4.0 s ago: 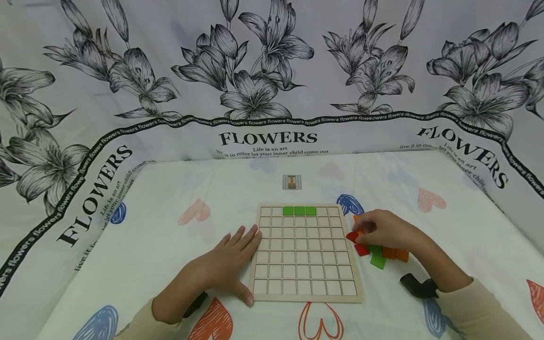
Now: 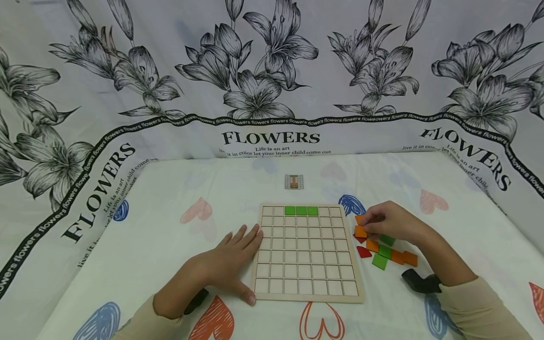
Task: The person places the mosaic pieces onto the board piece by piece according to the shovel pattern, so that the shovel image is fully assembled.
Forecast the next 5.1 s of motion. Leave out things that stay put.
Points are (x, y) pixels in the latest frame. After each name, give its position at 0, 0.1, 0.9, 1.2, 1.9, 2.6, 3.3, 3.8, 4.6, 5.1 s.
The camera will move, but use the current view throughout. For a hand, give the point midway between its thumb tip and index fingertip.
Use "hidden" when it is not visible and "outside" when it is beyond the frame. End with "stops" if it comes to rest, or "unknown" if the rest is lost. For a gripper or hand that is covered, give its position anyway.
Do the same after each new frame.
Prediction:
orange square tile: (360, 231) (361, 231) (355, 230) (351, 230) (347, 230) (344, 229) (340, 227) (330, 225) (317, 222) (312, 222)
right hand: (357, 231) (357, 231) (351, 229) (348, 229) (344, 228) unknown

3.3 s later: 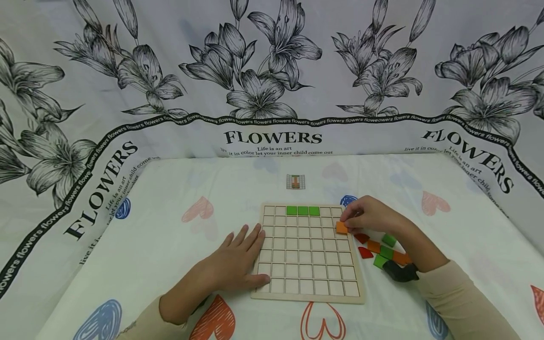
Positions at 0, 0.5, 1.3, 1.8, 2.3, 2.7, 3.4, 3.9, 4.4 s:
orange square tile: (342, 228) (332, 226) (319, 223) (314, 222) (308, 221) (305, 220) stops
right hand: (339, 225) (329, 224) (316, 221) (312, 220) (305, 218) (302, 219) (304, 218) (308, 226) (338, 227)

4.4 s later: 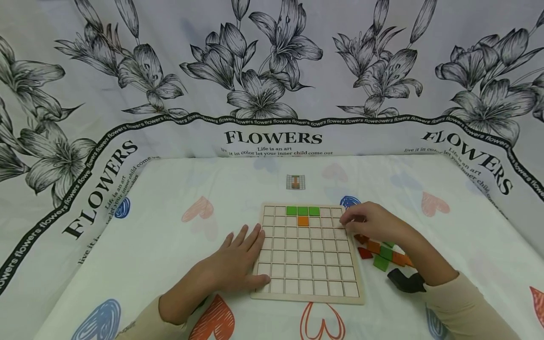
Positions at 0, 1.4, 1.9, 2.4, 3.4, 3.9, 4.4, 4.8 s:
orange square tile: hidden hidden hidden (388, 228) (387, 232) (380, 231) (367, 231) (358, 231)
right hand: (339, 227) (363, 241) (372, 239) (384, 231) (382, 232) (378, 231) (365, 230) (354, 230)

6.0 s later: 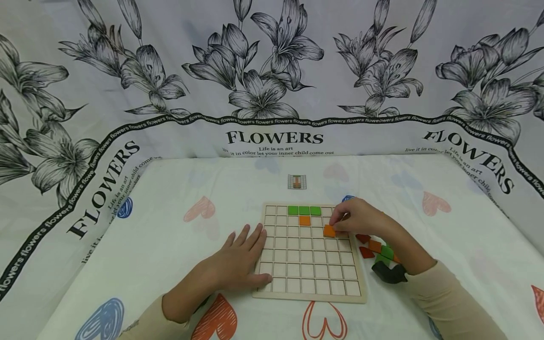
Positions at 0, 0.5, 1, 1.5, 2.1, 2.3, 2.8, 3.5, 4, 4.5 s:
orange square tile: (329, 230) (318, 230) (310, 229) (306, 226) (306, 230) stops
right hand: (328, 229) (316, 229) (308, 227) (302, 225) (302, 229) (301, 231) (307, 232) (354, 218) stops

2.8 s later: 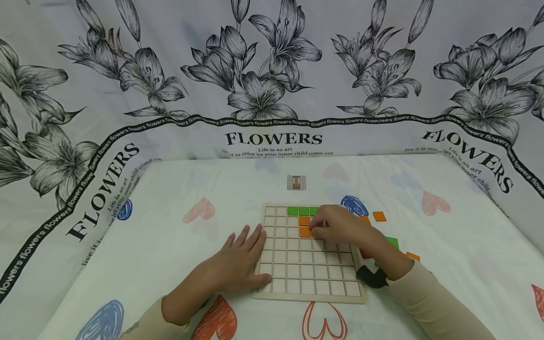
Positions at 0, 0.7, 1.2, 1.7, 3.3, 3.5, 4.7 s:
orange square tile: (365, 219) (364, 222) (362, 220) (360, 221) (336, 227) (333, 229) (311, 239)
right hand: (306, 233) (353, 219) (356, 223) (355, 220) (333, 225) (329, 227) (308, 237)

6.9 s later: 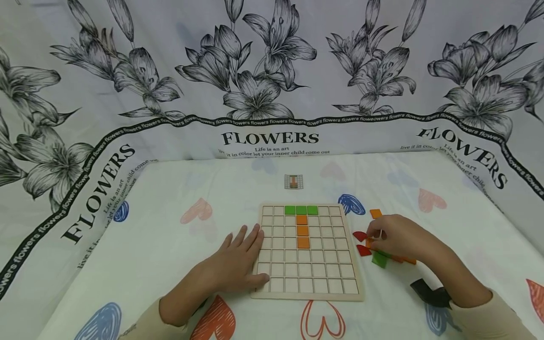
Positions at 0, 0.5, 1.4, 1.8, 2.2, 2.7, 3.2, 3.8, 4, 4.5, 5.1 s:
orange square tile: (371, 244) (372, 243) (370, 243) (362, 249) (354, 257) (347, 262) (337, 263) (321, 262) (316, 262) (303, 263) (298, 262)
right hand: (363, 246) (369, 249) (364, 250) (357, 257) (350, 265) (343, 270) (333, 270) (318, 270) (312, 269) (299, 270) (294, 269)

